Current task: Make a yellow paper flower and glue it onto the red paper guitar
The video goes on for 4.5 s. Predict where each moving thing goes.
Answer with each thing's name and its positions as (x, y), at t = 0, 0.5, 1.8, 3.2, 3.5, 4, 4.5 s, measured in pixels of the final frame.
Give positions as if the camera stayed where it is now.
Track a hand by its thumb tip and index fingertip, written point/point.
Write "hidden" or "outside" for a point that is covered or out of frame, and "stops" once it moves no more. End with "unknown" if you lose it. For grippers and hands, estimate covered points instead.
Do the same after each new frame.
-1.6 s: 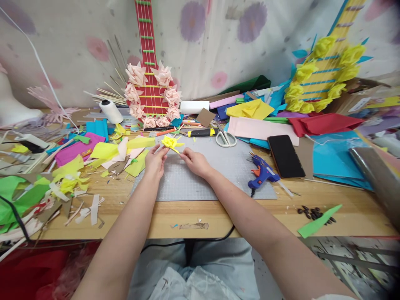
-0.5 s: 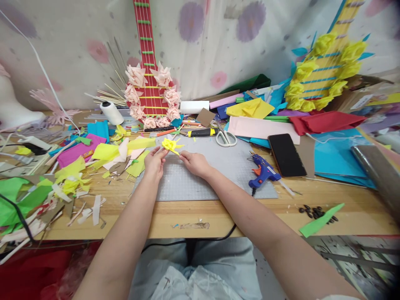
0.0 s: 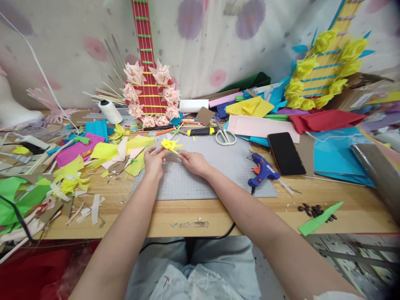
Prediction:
yellow paper flower: (169, 144) (171, 143) (168, 150) (185, 145) (184, 146) (184, 146) (181, 149)
thin wooden stick: (176, 153) (177, 152) (195, 138) (194, 139) (193, 140) (192, 140) (187, 139)
left hand: (168, 150)/(156, 148) (163, 148)/(158, 147) (165, 147)/(157, 146) (180, 151)/(178, 150) (182, 155)/(177, 148) (181, 153)/(177, 147) (176, 150)/(174, 145)
right hand: (179, 156)/(179, 159) (179, 156)/(181, 157) (188, 147)/(191, 146) (189, 150)/(193, 151) (189, 150)/(193, 151) (187, 150)/(191, 151) (184, 153)/(190, 153)

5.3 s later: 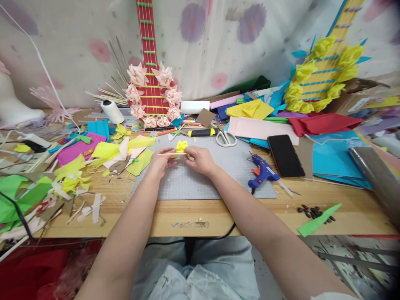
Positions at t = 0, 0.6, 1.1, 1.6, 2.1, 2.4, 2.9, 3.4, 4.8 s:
yellow paper flower: (182, 146) (181, 141) (180, 141) (172, 138) (176, 141) (176, 141) (177, 138) (172, 139) (172, 140)
left hand: (177, 150)/(175, 149) (175, 150)/(172, 147) (175, 150)/(172, 146) (167, 148)/(164, 144) (175, 151)/(169, 142) (175, 151)/(170, 140) (172, 149)/(167, 142) (168, 147)/(160, 146) (166, 148)/(157, 149)

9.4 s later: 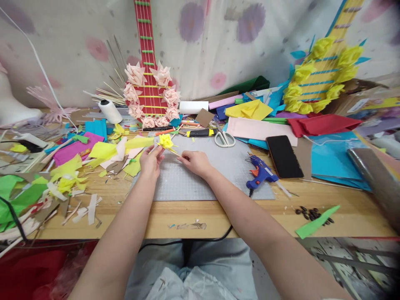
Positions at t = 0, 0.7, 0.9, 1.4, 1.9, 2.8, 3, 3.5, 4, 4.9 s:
yellow paper flower: (166, 142) (174, 144) (180, 145) (182, 149) (182, 150) (180, 152) (179, 153) (179, 150) (172, 141) (173, 141)
thin wooden stick: (174, 153) (187, 143) (186, 142) (185, 145) (184, 146) (177, 150) (176, 149) (173, 147) (174, 150) (177, 150)
left hand: (162, 147)/(154, 146) (169, 148)/(161, 148) (170, 145)/(166, 148) (178, 153)/(173, 147) (179, 156)/(178, 147) (176, 153)/(169, 146) (174, 150)/(170, 146) (175, 151)/(169, 146) (169, 148)/(159, 149) (170, 150)/(162, 144)
right hand: (178, 158)/(182, 160) (183, 152)/(185, 151) (185, 150)/(188, 152) (187, 153)/(189, 153) (186, 154)/(188, 155) (184, 159)/(185, 159) (183, 160)/(184, 160) (183, 157)/(184, 157) (181, 151)/(185, 159) (183, 152)/(187, 160)

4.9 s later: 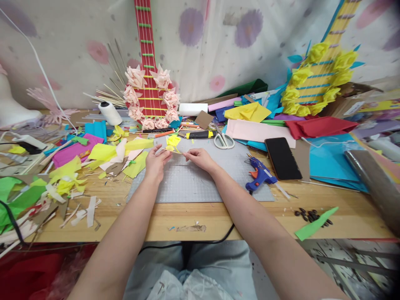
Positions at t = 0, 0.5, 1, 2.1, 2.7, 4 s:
left hand: (170, 151)/(162, 146) (166, 150)/(157, 147) (163, 148)/(154, 150) (162, 147)/(160, 146) (161, 150)/(152, 151) (161, 150)/(154, 150)
right hand: (183, 153)/(186, 162) (181, 154)/(183, 157) (179, 155)/(181, 161) (180, 153)/(181, 159) (178, 155)/(179, 162) (176, 159)/(179, 160)

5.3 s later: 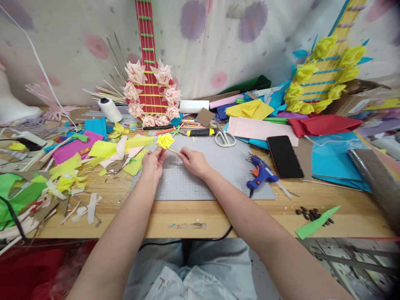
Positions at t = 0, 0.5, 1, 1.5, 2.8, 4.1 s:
yellow paper flower: (165, 141) (169, 140) (168, 143) (167, 146) (168, 142) (182, 154)
thin wooden stick: (173, 151) (175, 150) (175, 152) (175, 156) (175, 154) (193, 137)
left hand: (161, 147)/(156, 147) (164, 147)/(158, 146) (161, 145)/(154, 147) (159, 148)/(148, 148) (166, 148)/(154, 149) (179, 153)/(170, 150)
right hand: (178, 154)/(179, 156) (180, 153)/(181, 159) (180, 154)/(180, 161) (178, 159)/(180, 165) (178, 158)/(180, 162) (190, 145)/(188, 149)

